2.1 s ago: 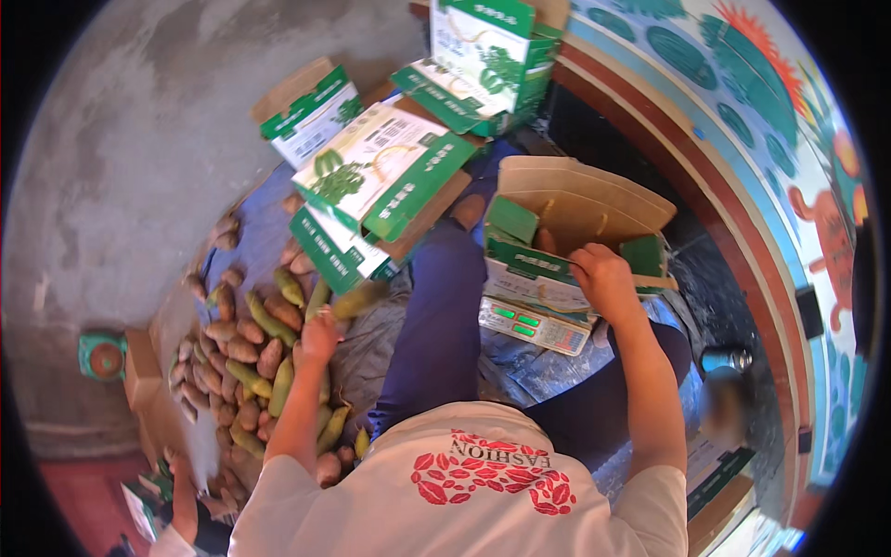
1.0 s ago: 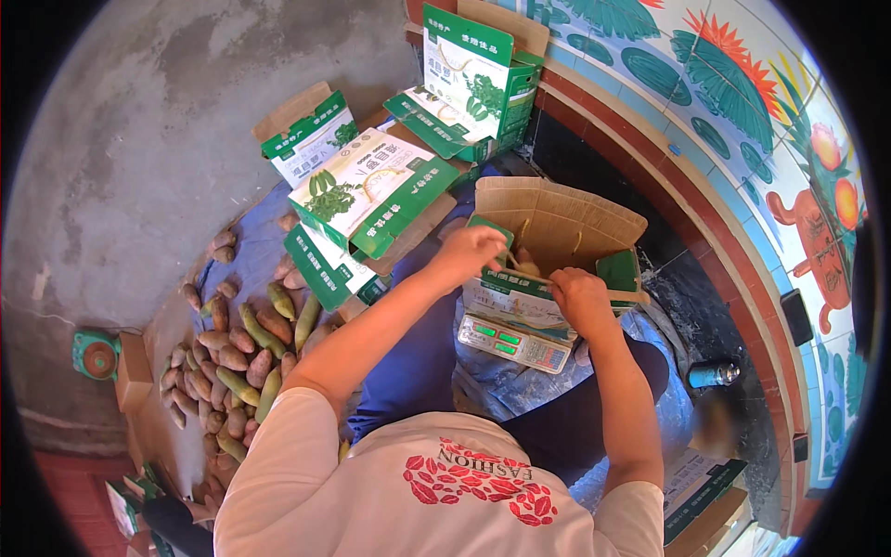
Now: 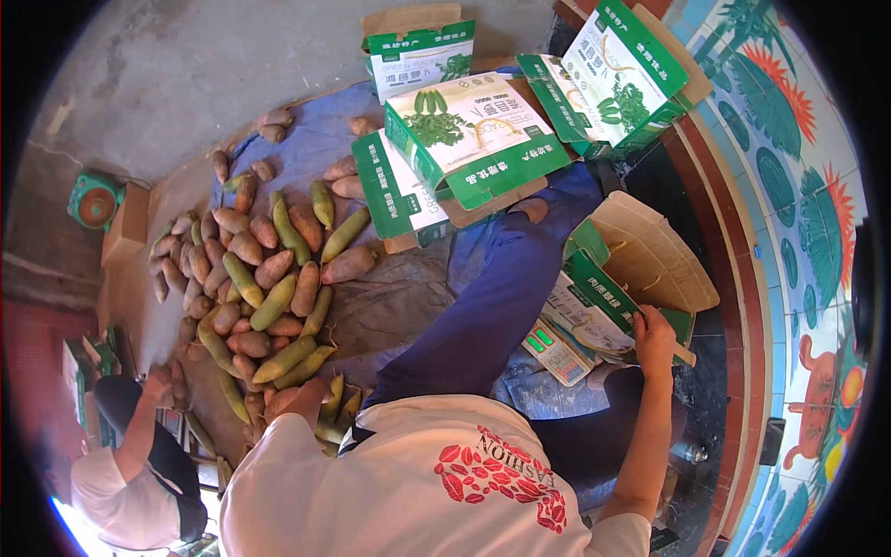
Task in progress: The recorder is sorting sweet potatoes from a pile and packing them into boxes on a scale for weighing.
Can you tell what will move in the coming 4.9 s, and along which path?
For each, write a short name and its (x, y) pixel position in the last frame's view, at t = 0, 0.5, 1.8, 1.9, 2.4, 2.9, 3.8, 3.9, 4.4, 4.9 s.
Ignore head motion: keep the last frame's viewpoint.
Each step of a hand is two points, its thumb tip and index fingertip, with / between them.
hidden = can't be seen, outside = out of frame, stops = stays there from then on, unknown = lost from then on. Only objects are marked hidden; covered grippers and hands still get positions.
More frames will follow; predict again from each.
plump green sweet potato: (274, 302) (274, 302) (264, 318) (265, 317) (324, 311) (389, 304) (394, 261) (398, 235) (565, 211) (613, 297)
left hand: (328, 395)/(324, 387) (333, 370)/(328, 355) (289, 304)/(286, 284) (290, 305)/(286, 282) (319, 321)/(311, 299) (382, 313)/(368, 293) (379, 277)/(365, 252) (382, 254)/(370, 228) (550, 227)/(555, 179) (612, 290)/(627, 261)
right hand: (637, 316)/(640, 311) (642, 315)/(645, 310) (651, 316)/(656, 313) (651, 315)/(655, 314) (646, 311)/(650, 310) (641, 318)/(644, 315) (616, 343)/(626, 339) (612, 347)/(623, 343) (608, 349)/(616, 344) (610, 340)/(617, 338)

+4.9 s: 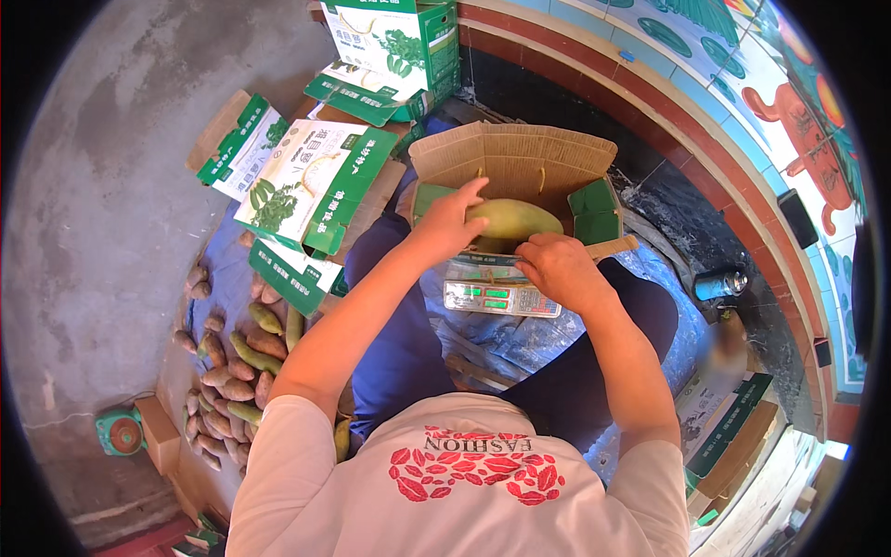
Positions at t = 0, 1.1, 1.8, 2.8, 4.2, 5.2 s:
long brown sweet potato: (341, 343) (341, 343) (341, 343) (348, 343) (317, 291) (472, 222)
left hand: (485, 224)/(482, 186) (350, 365)/(349, 367) (355, 368)/(351, 367) (365, 363)/(343, 355) (311, 316)/(309, 308) (450, 204)/(450, 168)
right hand: (519, 270)/(527, 262) (520, 253)/(527, 240) (555, 211)/(560, 212) (546, 228)/(551, 227) (526, 246)/(538, 244) (527, 238)/(539, 238)

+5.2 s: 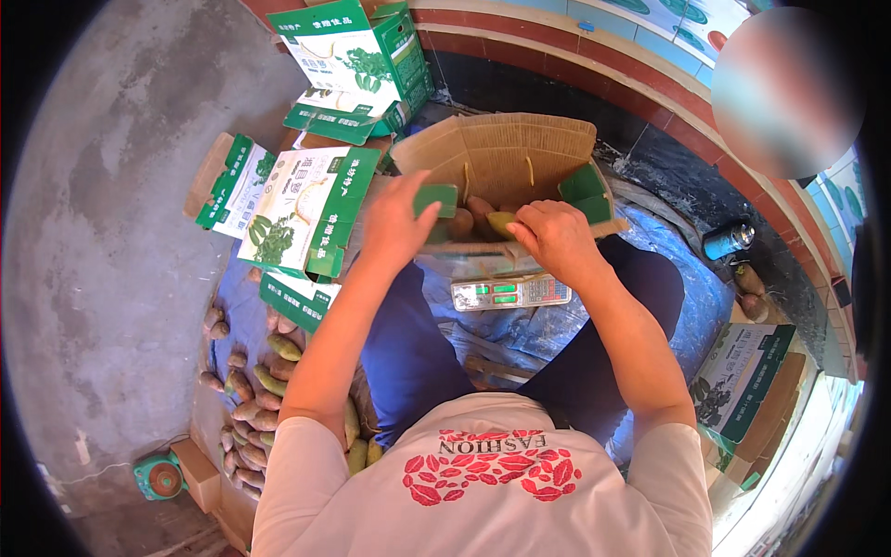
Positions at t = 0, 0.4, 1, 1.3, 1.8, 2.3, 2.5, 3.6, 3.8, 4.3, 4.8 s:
tapered green sweet potato: (351, 421) (351, 421) (351, 421) (351, 421) (351, 421) (351, 421) (351, 421) (357, 433) (357, 430) (356, 369) (280, 260)
left hand: (434, 209)/(427, 174) (321, 271)/(310, 256) (380, 422)/(377, 418) (402, 448)/(395, 439) (409, 451)/(397, 442) (372, 442)/(355, 435) (380, 446)/(362, 438) (386, 417)/(382, 406) (384, 419)/(375, 406) (365, 373)/(345, 364) (266, 280)/(247, 275)
right hand: (515, 228)/(527, 226) (512, 223)/(527, 224) (518, 210)/(528, 209) (524, 208)/(535, 208) (536, 203)/(542, 202) (548, 195)/(553, 196) (552, 194)/(557, 196) (564, 210)/(565, 211) (556, 214)/(560, 214) (535, 219)/(541, 218) (551, 191)/(558, 191)

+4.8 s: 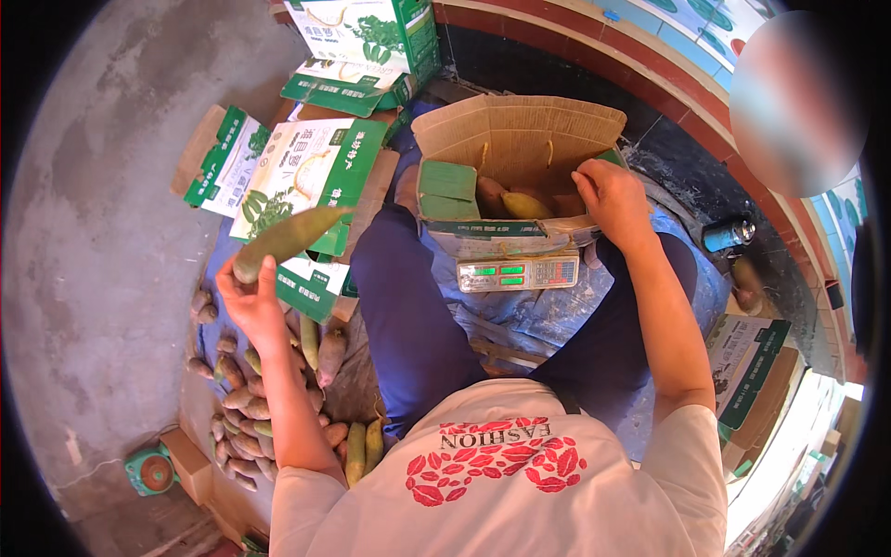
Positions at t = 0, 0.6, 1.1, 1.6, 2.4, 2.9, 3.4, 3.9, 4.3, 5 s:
tapered green sweet potato: (288, 238) (531, 170) hidden hidden hidden hidden hidden hidden hidden hidden
left hand: (267, 260)/(245, 255) (479, 164)/(461, 145) (333, 227)/(329, 212) (338, 330)/(337, 330) (386, 349)/(374, 338) (382, 334)/(370, 313) (393, 310)/(388, 288) (384, 322)/(378, 300) (375, 348)/(366, 326) (389, 330)/(377, 310)
right hand: (578, 175)/(585, 176) (595, 179)/(599, 182) (588, 181)/(593, 178) (580, 177)/(587, 177) (580, 187)/(585, 186) (570, 186)/(575, 186) (562, 195)/(569, 191) (560, 191)/(566, 186) (557, 189)/(568, 189) (564, 186)/(573, 186)

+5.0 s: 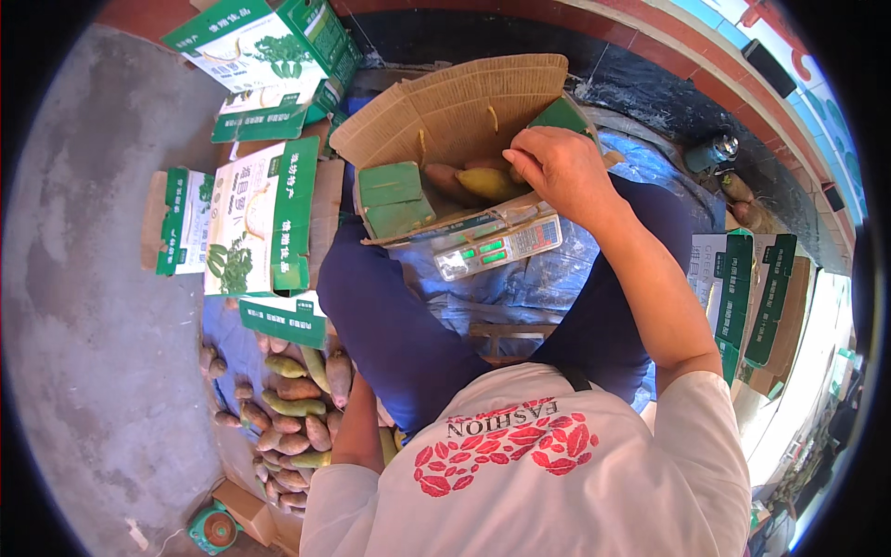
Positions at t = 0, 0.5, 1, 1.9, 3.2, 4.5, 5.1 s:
thick brown sweet potato: hidden (270, 297) (437, 178) (465, 184) (460, 180) (471, 186) (471, 186)
left hand: (387, 336)/(371, 319) (282, 323)/(244, 307) (426, 199)/(419, 134) (339, 208)/(314, 187) (361, 218)/(331, 192) (360, 201)/(336, 178) (360, 200)/(338, 177)
right hand: (515, 157)/(525, 154) (524, 143)/(535, 143) (528, 146)/(538, 149) (520, 159)/(530, 158) (465, 196)/(463, 158) (544, 112)/(551, 109) (540, 115)/(549, 113)

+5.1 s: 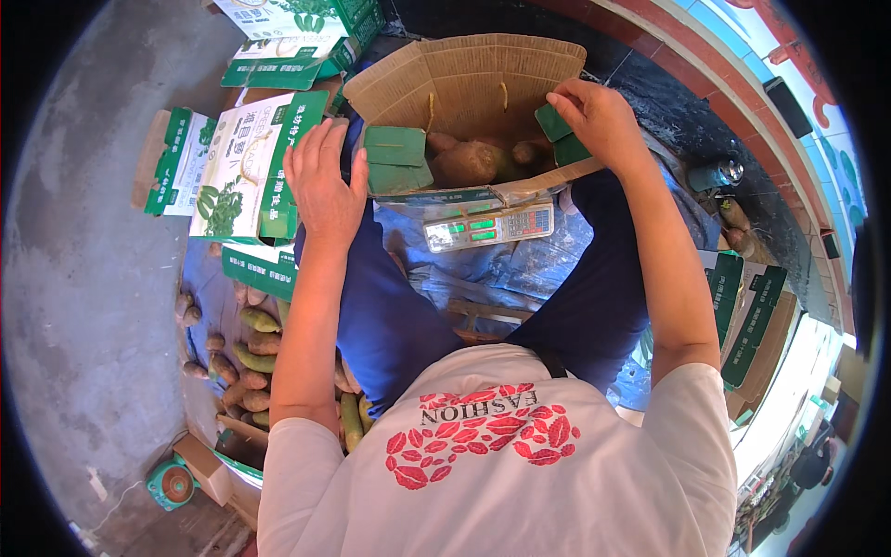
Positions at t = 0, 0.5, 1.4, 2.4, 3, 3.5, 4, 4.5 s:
green and white cardboard box: (721, 292) (721, 292) (691, 312) (670, 139) (655, 138) (656, 162) (658, 235) (676, 183)
left hand: (359, 153)/(341, 127) (359, 153)/(341, 125) (359, 143)/(345, 119) (361, 147)/(352, 125) (390, 182)/(375, 149) (378, 173)/(370, 156) (388, 168)/(379, 154) (391, 174)/(380, 159)
right hand: (551, 98)/(560, 98) (554, 89)/(562, 89) (698, 320)/(708, 324) (671, 153)/(669, 151) (651, 163)/(661, 143) (683, 171)/(683, 173) (714, 217)/(709, 213) (699, 140)/(693, 139)

